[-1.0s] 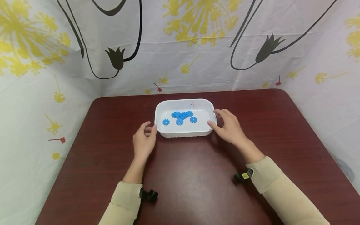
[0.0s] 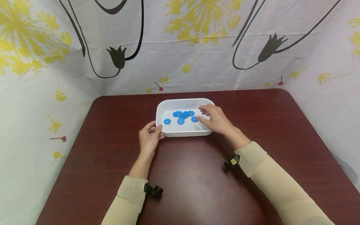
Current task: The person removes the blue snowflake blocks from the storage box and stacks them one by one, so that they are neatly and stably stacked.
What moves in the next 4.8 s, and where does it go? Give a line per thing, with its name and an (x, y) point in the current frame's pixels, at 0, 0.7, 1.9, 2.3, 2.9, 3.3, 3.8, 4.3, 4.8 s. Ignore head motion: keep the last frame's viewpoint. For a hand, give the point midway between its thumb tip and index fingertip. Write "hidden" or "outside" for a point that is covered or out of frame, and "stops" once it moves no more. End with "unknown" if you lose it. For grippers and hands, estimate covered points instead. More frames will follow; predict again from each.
blue snowflake block: (195, 119) (195, 119) (195, 118) (194, 120) (194, 120) (193, 121) (192, 122) (192, 115) (200, 110)
right hand: (201, 113) (197, 113) (197, 120) (196, 121) (195, 120) (195, 123) (194, 123) (196, 117) (203, 111)

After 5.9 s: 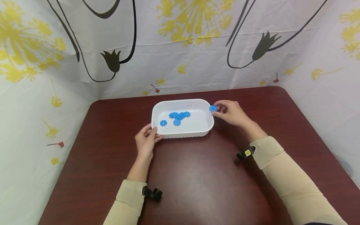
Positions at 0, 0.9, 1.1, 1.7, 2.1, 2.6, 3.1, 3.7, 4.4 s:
blue snowflake block: (213, 109) (220, 115) (220, 118) stops
right hand: (217, 110) (224, 116) (224, 119) (221, 114) (217, 104) (205, 102) (192, 106) (187, 109) (190, 115)

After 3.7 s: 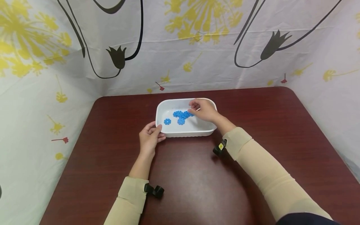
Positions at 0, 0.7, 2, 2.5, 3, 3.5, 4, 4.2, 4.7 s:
blue snowflake block: (191, 114) (191, 113) (192, 117) (190, 115) (194, 111) (201, 108) (209, 106) (214, 106) (221, 109)
right hand: (192, 109) (195, 115) (194, 118) (193, 117) (196, 113) (202, 109) (211, 108) (216, 107) (223, 109)

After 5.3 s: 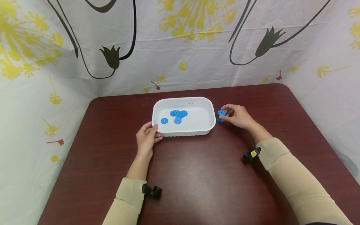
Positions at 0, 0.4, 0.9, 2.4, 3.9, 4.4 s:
right hand: (224, 114) (224, 119) (223, 118) (200, 101) (188, 113) (188, 117)

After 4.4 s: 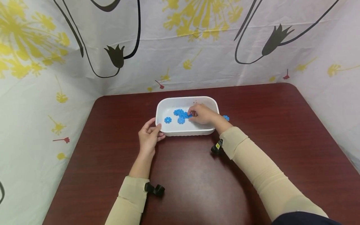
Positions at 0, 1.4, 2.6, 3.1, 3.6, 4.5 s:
blue snowflake block: (190, 116) (189, 114) (206, 108) (213, 106) (220, 107) (226, 113)
right hand: (192, 117) (191, 116) (209, 110) (216, 108) (222, 108) (229, 114)

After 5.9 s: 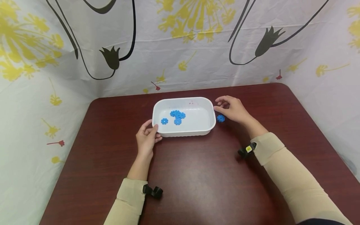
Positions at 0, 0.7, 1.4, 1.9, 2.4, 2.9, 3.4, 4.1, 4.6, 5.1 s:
blue snowflake block: (182, 116) (182, 116) (182, 116) (182, 116) (182, 115) (184, 118) (184, 117) (183, 113) (186, 108) (197, 106)
right hand: (218, 105) (202, 101) (189, 104) (187, 106) (186, 115) (187, 119) (188, 117) (185, 115) (188, 110) (199, 107)

